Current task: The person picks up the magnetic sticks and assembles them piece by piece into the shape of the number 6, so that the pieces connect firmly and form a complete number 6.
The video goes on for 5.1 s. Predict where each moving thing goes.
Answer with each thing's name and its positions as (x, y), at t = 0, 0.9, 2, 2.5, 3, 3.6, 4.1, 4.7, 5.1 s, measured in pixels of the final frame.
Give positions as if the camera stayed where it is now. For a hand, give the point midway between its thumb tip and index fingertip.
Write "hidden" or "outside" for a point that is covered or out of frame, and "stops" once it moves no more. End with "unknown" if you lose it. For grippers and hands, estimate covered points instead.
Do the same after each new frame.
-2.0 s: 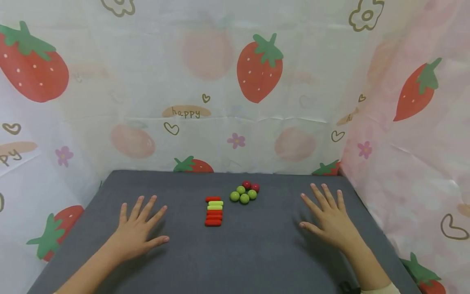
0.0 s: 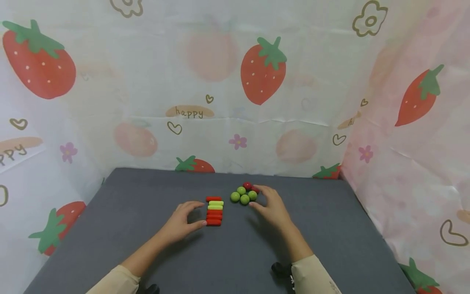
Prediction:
green magnetic ball: (245, 199) (245, 199) (244, 203) (244, 208) (248, 211) (252, 212) stops
red magnetic stick: (214, 223) (214, 223) (213, 223) (213, 222) (218, 214) (229, 209) (237, 207) (242, 209) (243, 210)
left hand: (205, 209) (208, 215) (208, 218) (208, 217) (214, 210) (224, 205) (232, 203) (237, 205) (237, 205)
right hand: (248, 191) (240, 193) (239, 199) (239, 204) (243, 206) (247, 207) stops

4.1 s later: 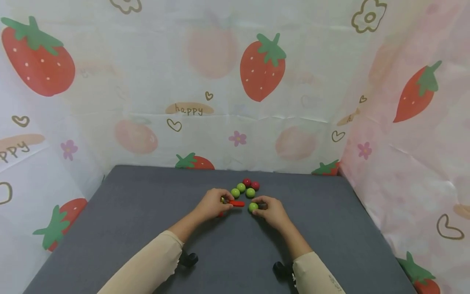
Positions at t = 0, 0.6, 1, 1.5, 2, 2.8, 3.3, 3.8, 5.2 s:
red magnetic stick: (237, 203) (242, 205) (242, 206) (244, 207) (245, 206) stops
green magnetic ball: (235, 193) (235, 193) (235, 193) (235, 193) (235, 193) (235, 192) (235, 193) (232, 194) (235, 205)
left hand: (232, 200) (237, 201) (237, 202) (238, 202) (238, 197) (234, 188) (235, 190) (232, 191) (235, 202)

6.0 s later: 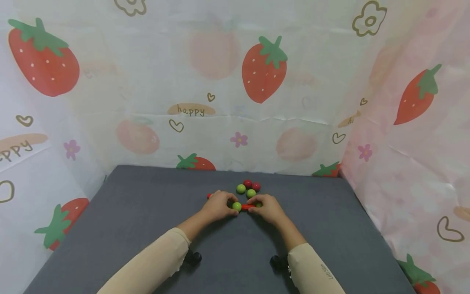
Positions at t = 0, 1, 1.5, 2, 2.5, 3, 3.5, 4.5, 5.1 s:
red magnetic stick: hidden (216, 214) (219, 214) (220, 216) (224, 220) (229, 217) (231, 216) (237, 219) (236, 220)
left hand: (236, 203) (212, 209) (214, 212) (217, 214) (221, 217) (226, 214) (229, 215) (234, 212) (234, 212)
right hand: (244, 202) (244, 202) (244, 203) (244, 203) (243, 203) (243, 203) (244, 203) (244, 204) (249, 188)

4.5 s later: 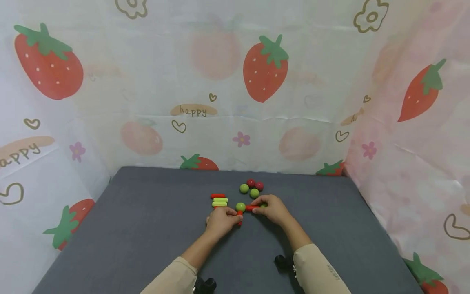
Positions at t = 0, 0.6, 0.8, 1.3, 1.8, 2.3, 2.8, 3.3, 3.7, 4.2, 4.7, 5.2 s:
green magnetic ball: (254, 193) (254, 193) (254, 193) (254, 195) (256, 194) (254, 204) (250, 220) (247, 230) (245, 231) stops
right hand: (248, 203) (252, 187) (251, 187) (249, 190) (251, 190) (250, 199) (246, 214) (243, 223) stops

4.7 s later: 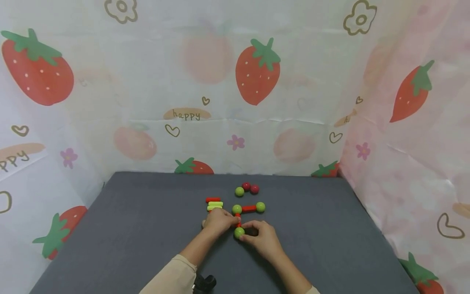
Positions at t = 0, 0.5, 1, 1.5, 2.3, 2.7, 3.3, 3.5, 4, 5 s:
red magnetic stick: hidden hidden (218, 213) (217, 213) (217, 217) (218, 224) (222, 231) (225, 234) (231, 235) (236, 237)
left hand: (234, 216) (231, 215) (215, 205) (212, 209) (214, 213) (215, 219) (218, 227) (221, 231) (227, 232) (235, 235)

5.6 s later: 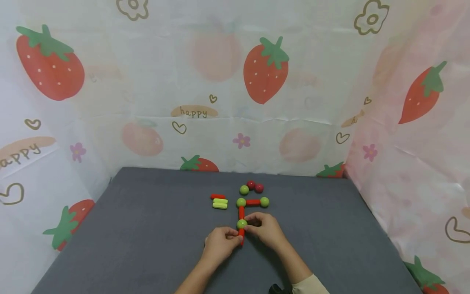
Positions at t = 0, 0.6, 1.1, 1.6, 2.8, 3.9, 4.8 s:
dark red magnetic ball: (259, 188) (259, 188) (259, 188) (259, 188) (259, 187) (257, 202) (250, 235)
right hand: (241, 218) (241, 218) (247, 205) (254, 183) (255, 183) (252, 198) (248, 228)

